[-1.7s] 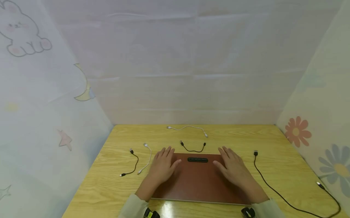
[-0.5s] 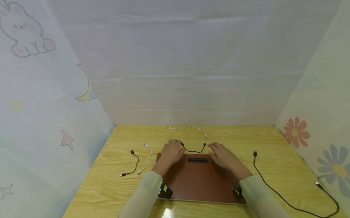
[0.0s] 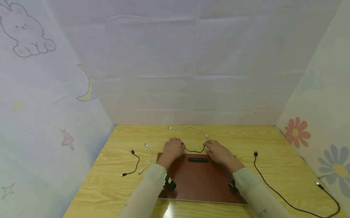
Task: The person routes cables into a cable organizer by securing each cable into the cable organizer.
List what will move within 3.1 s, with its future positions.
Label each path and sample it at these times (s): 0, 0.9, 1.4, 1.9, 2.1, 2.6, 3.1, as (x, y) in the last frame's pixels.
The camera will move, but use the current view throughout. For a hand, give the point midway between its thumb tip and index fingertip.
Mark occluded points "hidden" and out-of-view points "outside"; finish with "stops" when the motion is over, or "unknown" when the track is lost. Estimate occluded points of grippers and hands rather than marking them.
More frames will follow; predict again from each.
left hand: (186, 145) (186, 147) (187, 148) (188, 142) (189, 138) (191, 134) (195, 134)
right hand: (208, 149) (206, 150) (206, 151) (207, 152) (207, 151) (206, 158) (208, 161)

